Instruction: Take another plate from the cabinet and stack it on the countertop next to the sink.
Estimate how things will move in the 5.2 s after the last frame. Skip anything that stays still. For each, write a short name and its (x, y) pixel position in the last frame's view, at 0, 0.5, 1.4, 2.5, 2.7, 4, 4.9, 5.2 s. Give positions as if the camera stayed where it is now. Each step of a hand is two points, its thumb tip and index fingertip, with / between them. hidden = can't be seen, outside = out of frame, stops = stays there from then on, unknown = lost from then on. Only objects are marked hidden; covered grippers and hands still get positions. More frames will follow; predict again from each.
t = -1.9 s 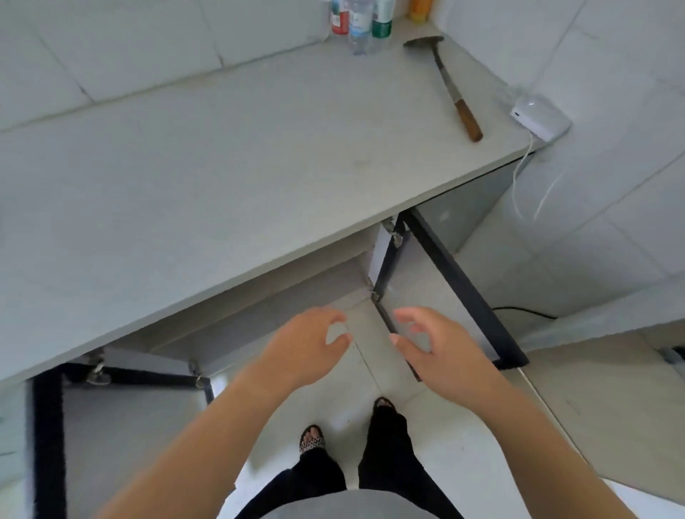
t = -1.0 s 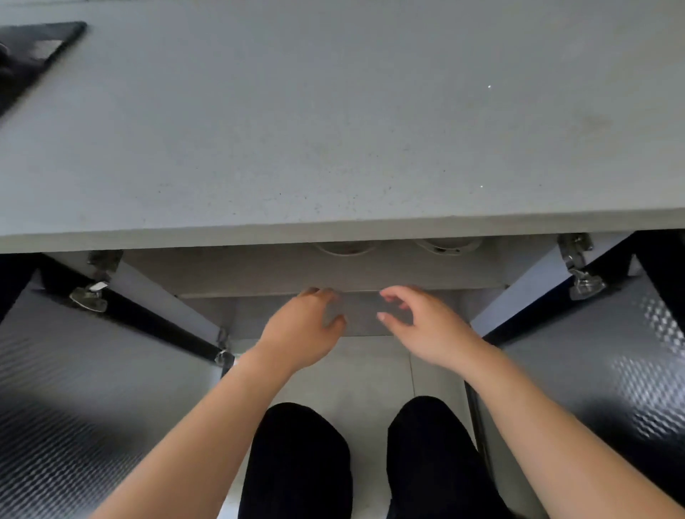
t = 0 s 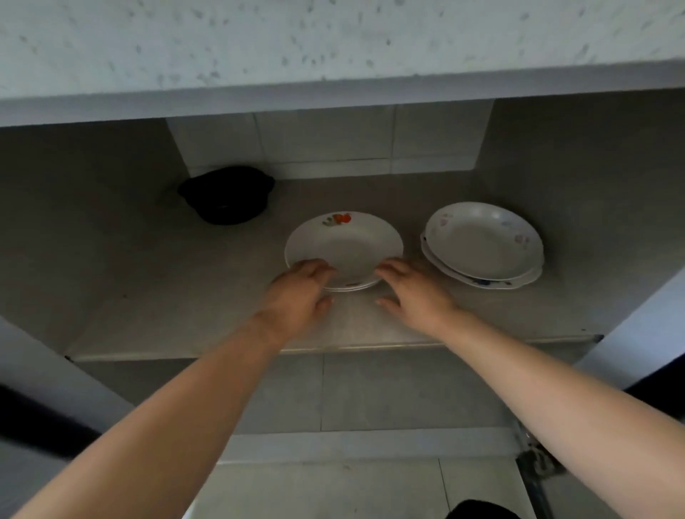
white plate with orange-red flowers: (344, 249) (342, 252) (364, 315) (364, 320) (363, 321) hidden hidden hidden
left hand: (329, 298)/(334, 268) (325, 303)/(330, 302) (332, 352)/(331, 313) (310, 329)/(313, 300) (312, 326)/(310, 296) unknown
right hand: (378, 294)/(374, 265) (373, 298)/(370, 291) (392, 313)/(396, 290) (407, 315)/(407, 287) (408, 315)/(404, 291) unknown

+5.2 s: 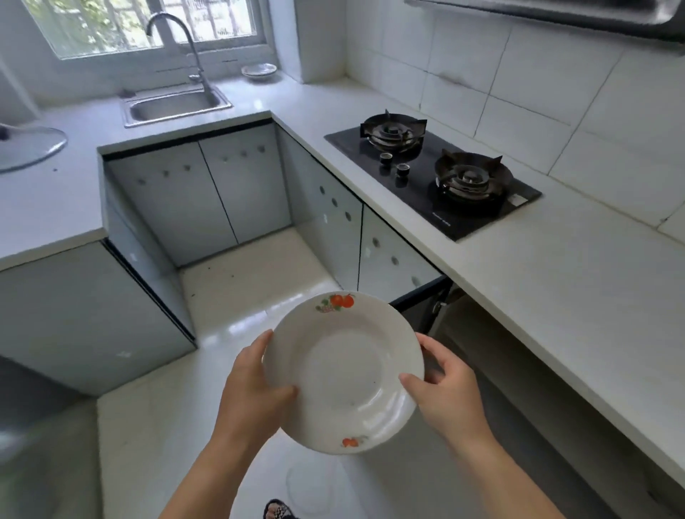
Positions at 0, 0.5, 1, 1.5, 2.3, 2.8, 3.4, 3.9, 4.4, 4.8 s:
white plate with orange-red flowers: (344, 371) (137, 323) (119, 254) (143, 166) (188, 85) (229, 71) (230, 66) (239, 60) (252, 56) (258, 64)
left hand: (296, 390)/(278, 330) (68, 345)/(46, 297) (63, 264)/(39, 234) (109, 170)/(90, 150) (166, 85)/(157, 71) (210, 66)/(206, 53) (214, 64)/(210, 53) (225, 58)/(219, 48) (239, 53)/(235, 46) (246, 63)/(243, 60)
right hand: (399, 378)/(409, 332) (184, 313)/(178, 277) (157, 240)/(150, 214) (170, 152)/(166, 135) (203, 74)/(197, 55) (245, 65)/(245, 54) (245, 62)/(243, 50) (253, 56)/(251, 48) (264, 52)/(263, 46) (269, 60)/(266, 56)

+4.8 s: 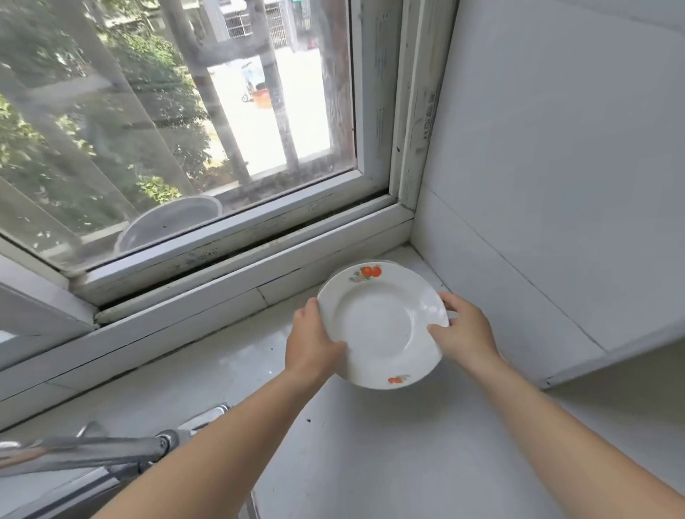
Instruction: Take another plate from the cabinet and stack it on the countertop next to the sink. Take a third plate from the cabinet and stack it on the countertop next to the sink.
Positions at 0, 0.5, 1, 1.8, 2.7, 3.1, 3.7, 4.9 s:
white plate with orange-red flowers: (382, 325) (379, 316) (376, 315) (376, 314) (370, 311) (370, 311) (370, 311) hidden
left hand: (343, 344)/(329, 311) (340, 335)/(326, 305) (336, 334)/(328, 302) (367, 367)/(375, 359) (364, 458)/(361, 421) outside unknown
right hand: (435, 329)/(421, 306) (432, 317)/(422, 303) (425, 316)/(423, 294) (409, 376)/(399, 367) (414, 461)/(408, 407) outside unknown

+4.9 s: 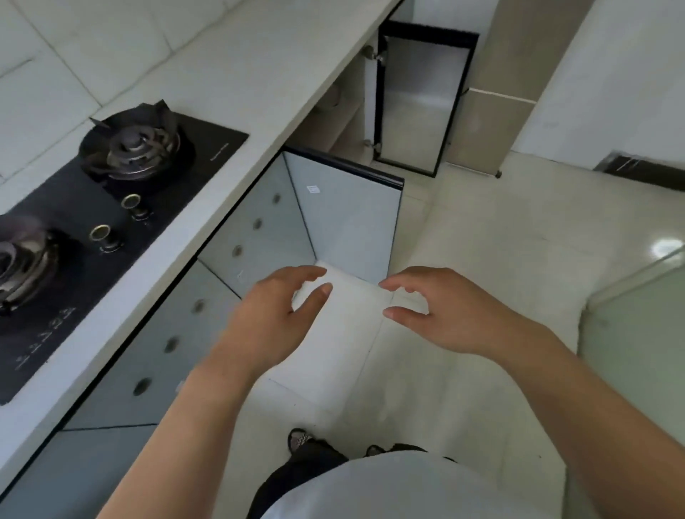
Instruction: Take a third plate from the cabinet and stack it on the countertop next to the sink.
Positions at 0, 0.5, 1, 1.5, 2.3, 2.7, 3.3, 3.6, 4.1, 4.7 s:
left hand: (327, 282)/(329, 265) (401, 139)/(401, 134) (451, 62)/(450, 64) (459, 24)/(452, 30) outside/(383, 4) outside/(389, 6) (368, 75)/(361, 77) (349, 100)/(340, 100) (337, 111)/(329, 100) (335, 114)/(333, 111)
right hand: (382, 309)/(374, 283) (428, 155)/(427, 143) (480, 76)/(477, 71) (487, 21)/(478, 21) outside outside (371, 68)/(364, 67) (354, 92)/(348, 88) (343, 102)/(337, 96) (342, 104)/(337, 104)

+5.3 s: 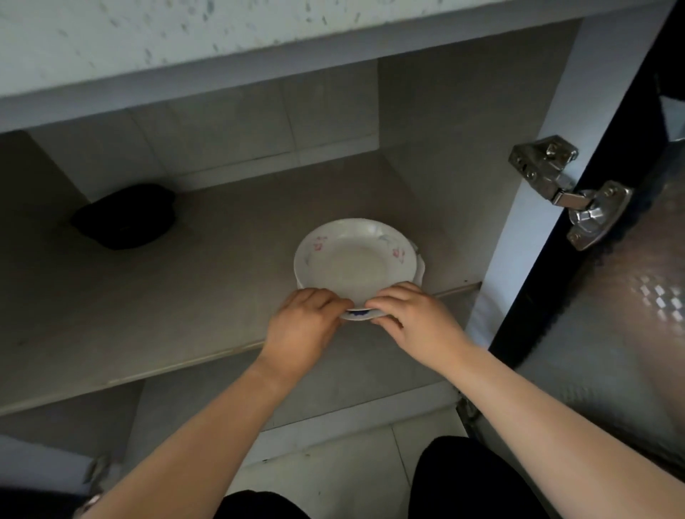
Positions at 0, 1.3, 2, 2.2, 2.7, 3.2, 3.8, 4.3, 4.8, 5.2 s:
pair of white plates with pink and blue flowers: (356, 265) (355, 264) (347, 278) (339, 286) (286, 303) hidden hidden hidden hidden hidden
left hand: (337, 325)/(345, 314) (309, 281)/(317, 257) (315, 292)/(310, 268) (312, 301)/(305, 279) (254, 347)/(257, 301) unknown
right hand: (374, 326)/(367, 312) (404, 273)/(403, 259) (408, 282)/(399, 258) (404, 289)/(396, 262) (393, 329)/(378, 292) (481, 432)/(382, 266) unknown

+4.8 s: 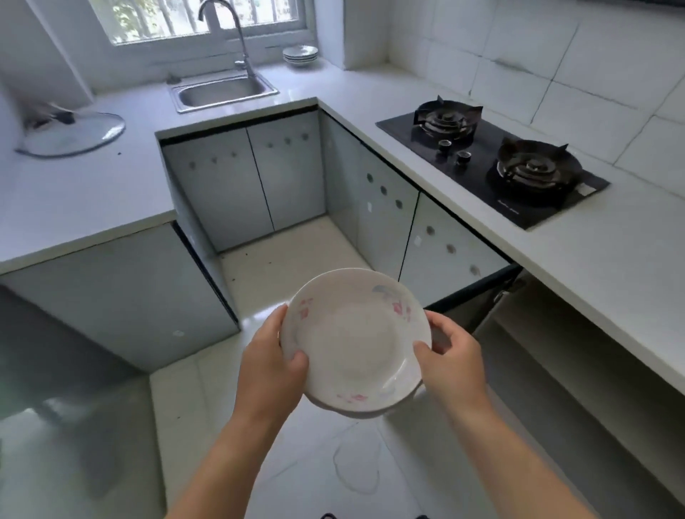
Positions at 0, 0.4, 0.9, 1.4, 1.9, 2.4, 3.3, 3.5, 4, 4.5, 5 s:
pair of white plates with pink and blue flowers: (356, 341) (262, 301) (245, 185) (212, 124) (236, 85) (266, 50) (285, 44) (286, 42) (297, 36) (302, 38) (303, 42)
left hand: (298, 354)/(306, 305) (208, 322)/(204, 281) (205, 192)/(201, 166) (181, 128)/(175, 110) (211, 85)/(214, 69) (246, 48)/(247, 36) (267, 43)/(269, 36) (268, 40)/(269, 34) (281, 36)/(284, 33) (288, 39)/(290, 35) (290, 44)/(292, 39)
right hand: (418, 345)/(416, 315) (317, 295)/(311, 268) (285, 186)/(281, 171) (245, 127)/(242, 115) (261, 89)/(260, 78) (287, 54)/(288, 42) (301, 46)/(304, 41) (302, 45)/(302, 39) (312, 38)/(310, 33) (316, 38)/(314, 34) (317, 42)/(315, 38)

